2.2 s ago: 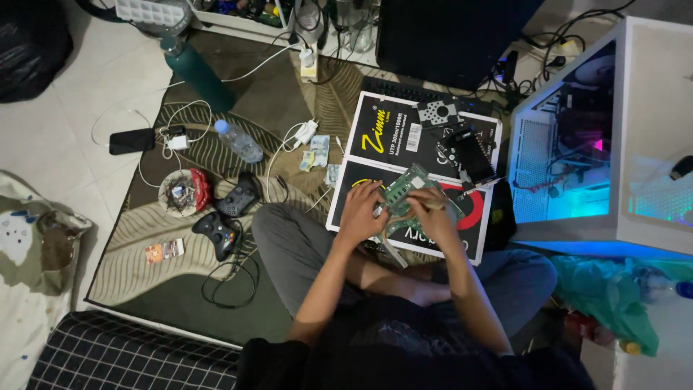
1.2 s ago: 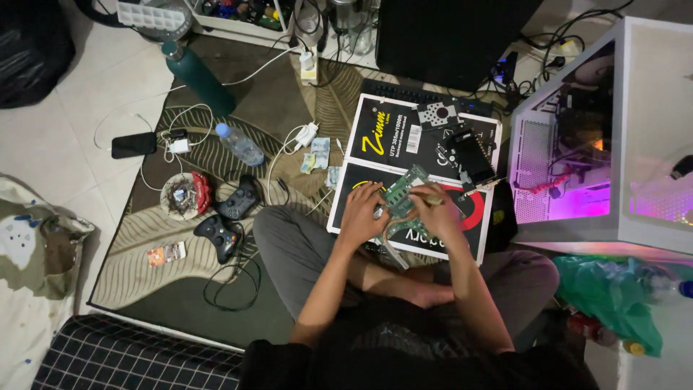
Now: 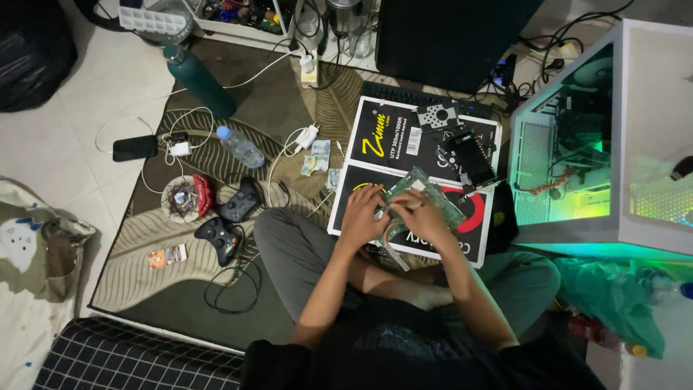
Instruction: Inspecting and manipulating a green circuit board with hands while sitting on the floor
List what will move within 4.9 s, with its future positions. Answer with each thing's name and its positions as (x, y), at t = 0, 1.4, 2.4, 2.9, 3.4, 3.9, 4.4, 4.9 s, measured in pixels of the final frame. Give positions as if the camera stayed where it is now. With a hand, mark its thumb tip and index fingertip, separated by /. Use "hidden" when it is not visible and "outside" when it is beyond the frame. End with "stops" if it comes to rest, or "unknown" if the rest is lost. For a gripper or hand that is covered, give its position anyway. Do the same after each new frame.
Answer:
small wooden-handled brush: (407, 203) (408, 202) (421, 199) (411, 206) (419, 200) (416, 201) (413, 204) (420, 198)

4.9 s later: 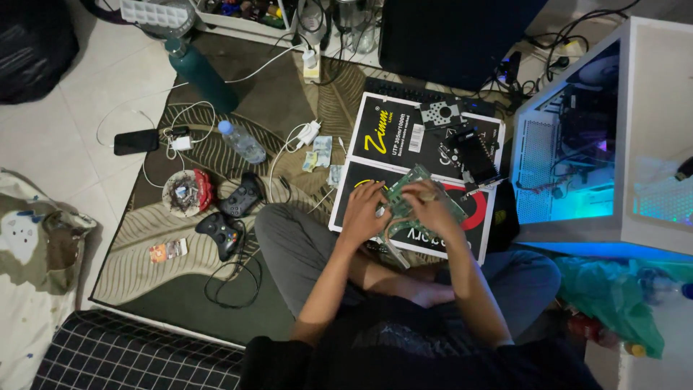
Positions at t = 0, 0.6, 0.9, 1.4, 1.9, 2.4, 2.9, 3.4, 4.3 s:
small wooden-handled brush: (422, 195) (420, 197) (419, 199) (421, 199) (426, 195) (416, 201) (426, 194) (423, 196) (411, 204)
right hand: (405, 194)/(402, 191) (401, 200)/(398, 197) (401, 202)/(400, 199) (403, 199)/(401, 195) (407, 195)/(405, 191) (399, 202)/(396, 198) (408, 195)/(406, 190) (406, 196)/(402, 192) (396, 207)/(390, 202)

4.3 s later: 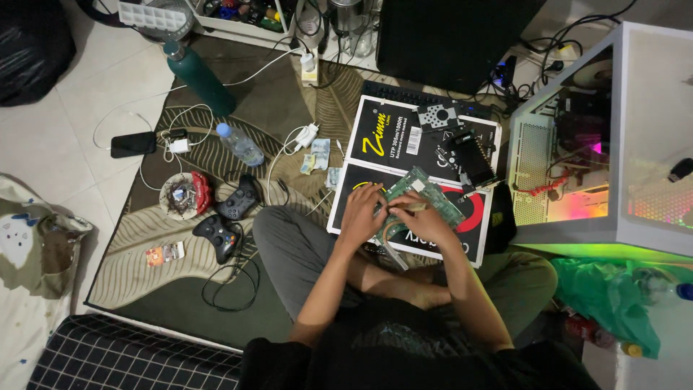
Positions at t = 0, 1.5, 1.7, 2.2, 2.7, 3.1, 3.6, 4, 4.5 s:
small wooden-handled brush: (409, 206) (419, 207) (425, 202) (421, 207) (420, 210) stops
right hand: (394, 209)/(388, 204) (402, 210)/(400, 206) (406, 203)/(405, 199) (403, 209)/(402, 206) stops

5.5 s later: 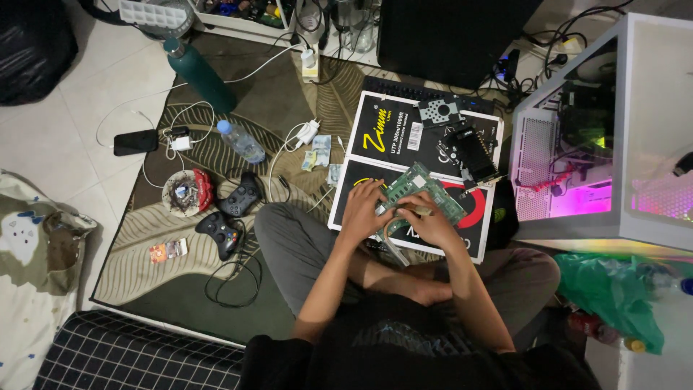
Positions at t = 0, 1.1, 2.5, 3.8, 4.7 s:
small wooden-handled brush: (417, 209) (406, 200) (406, 198) (413, 190) (411, 192)
left hand: (394, 211)/(384, 202) (394, 211)/(384, 203) (391, 213)/(384, 202) (369, 315)/(373, 311) (365, 318)/(365, 321)

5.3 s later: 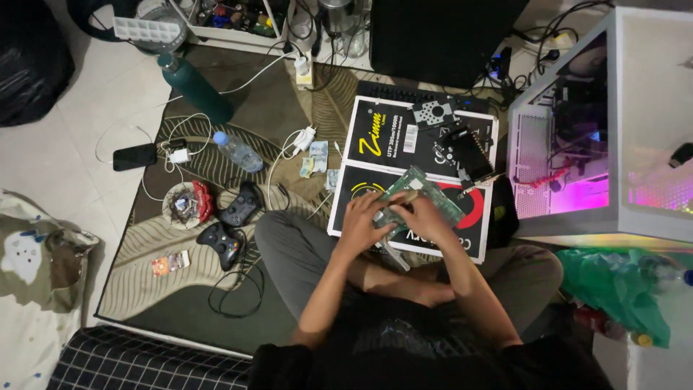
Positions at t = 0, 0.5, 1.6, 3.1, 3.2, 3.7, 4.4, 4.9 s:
right hand: (393, 206)/(389, 198) (391, 206)/(389, 201) (396, 211)/(392, 206) (394, 204)/(392, 203) (393, 197)/(405, 207) (394, 210)/(386, 202) (397, 197)/(390, 194) (399, 201)/(391, 194)

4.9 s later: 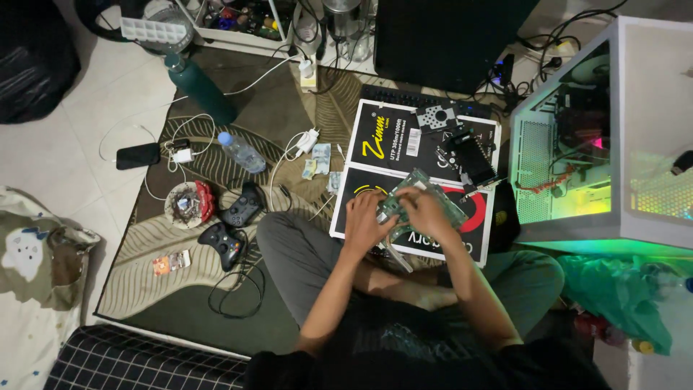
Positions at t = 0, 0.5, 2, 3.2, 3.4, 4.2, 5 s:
small wooden-handled brush: (413, 194) (433, 184) (417, 195) stops
right hand: (402, 205)/(394, 197) (408, 198)/(410, 188) (401, 205)/(397, 195) stops

